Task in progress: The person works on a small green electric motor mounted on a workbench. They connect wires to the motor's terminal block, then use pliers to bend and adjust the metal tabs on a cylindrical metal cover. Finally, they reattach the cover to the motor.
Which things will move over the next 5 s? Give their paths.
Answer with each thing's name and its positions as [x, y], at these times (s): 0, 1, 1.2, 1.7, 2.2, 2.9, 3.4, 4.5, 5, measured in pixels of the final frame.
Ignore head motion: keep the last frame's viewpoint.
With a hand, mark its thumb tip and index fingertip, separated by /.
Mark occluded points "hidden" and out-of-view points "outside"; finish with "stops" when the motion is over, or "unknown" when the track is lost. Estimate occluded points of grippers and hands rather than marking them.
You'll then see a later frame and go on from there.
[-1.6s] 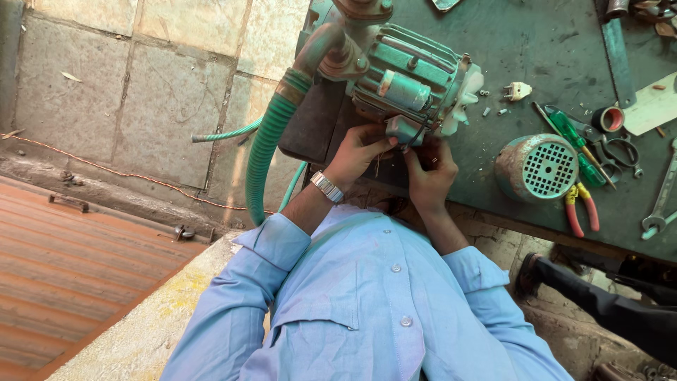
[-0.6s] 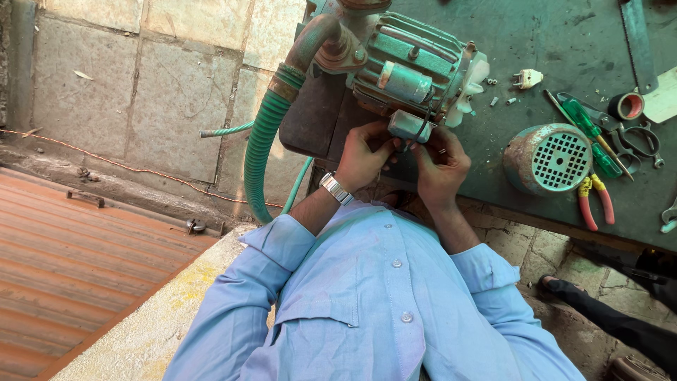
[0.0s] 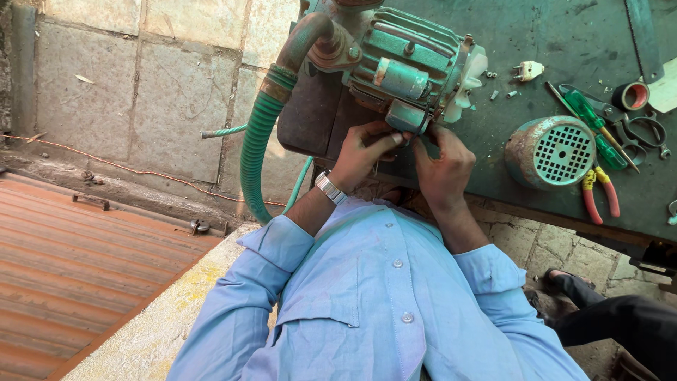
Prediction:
small green terminal box cover: [406, 116] [403, 115] [402, 115] [404, 114] [403, 116] [405, 117] [400, 115] [390, 114] [390, 115]
left hand: [396, 136]/[401, 131] [396, 121]/[394, 127] [396, 120]/[394, 127] [398, 120]/[397, 121] [377, 153]/[383, 145] [384, 140]/[378, 145] [399, 121]/[398, 119] [401, 116]/[398, 111] [401, 116]/[397, 117]
right hand: [411, 136]/[424, 126] [409, 132]/[419, 131] [410, 132]/[419, 130] [427, 125]/[427, 116] [426, 123]/[424, 124] [429, 125]/[428, 121] [423, 123]/[423, 131] [479, 111]/[485, 99] [486, 78]/[485, 71]

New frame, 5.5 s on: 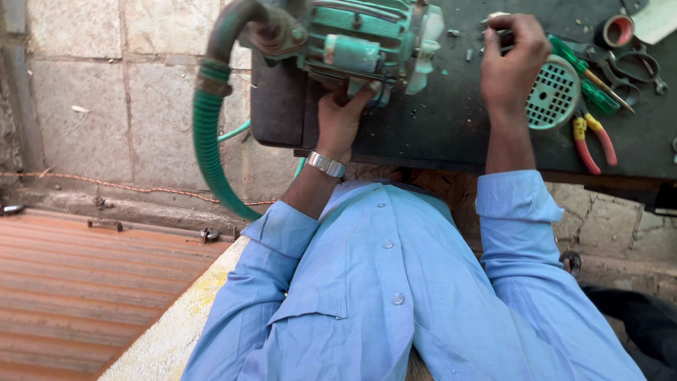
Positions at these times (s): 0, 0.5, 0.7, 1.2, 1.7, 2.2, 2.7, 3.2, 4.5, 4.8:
small green terminal box cover: [364, 88] [367, 86] [367, 86] [367, 84] [367, 87] [366, 87] [366, 87] [369, 86] [380, 89] [382, 88]
left hand: [374, 87]/[372, 84] [375, 84]/[373, 86] [376, 84]/[373, 87] [376, 83]/[375, 85] [376, 86]/[374, 85] [375, 86]/[374, 87] [376, 86]/[376, 87] [378, 85]/[378, 87] [391, 87]/[388, 89] [391, 85]/[390, 92]
right hand: [492, 32]/[493, 26] [482, 83]/[482, 81] [485, 83]/[479, 81] [477, 84]/[477, 83] [478, 86]/[478, 84] [476, 85]/[477, 86] [484, 78]/[480, 75] [474, 84]/[478, 83] [407, 100]/[411, 92] [409, 99]/[412, 92]

